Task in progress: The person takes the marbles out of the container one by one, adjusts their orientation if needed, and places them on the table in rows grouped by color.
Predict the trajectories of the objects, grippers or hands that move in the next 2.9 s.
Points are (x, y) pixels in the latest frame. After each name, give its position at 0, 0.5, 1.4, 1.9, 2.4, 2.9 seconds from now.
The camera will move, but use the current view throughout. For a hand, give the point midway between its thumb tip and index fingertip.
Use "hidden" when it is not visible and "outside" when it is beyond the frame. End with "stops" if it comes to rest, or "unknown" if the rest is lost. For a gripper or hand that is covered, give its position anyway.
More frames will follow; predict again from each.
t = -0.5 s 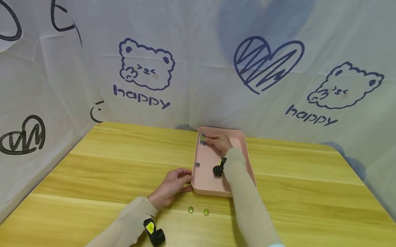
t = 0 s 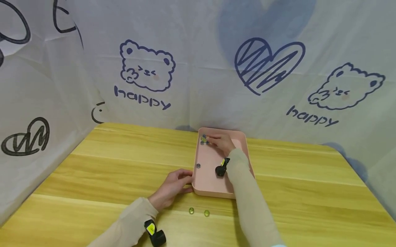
yellow glass marble: (206, 139) (205, 136) (213, 133) (212, 152) (215, 174) (221, 191)
right hand: (205, 137) (203, 135) (210, 132) (209, 150) (212, 170) (216, 186)

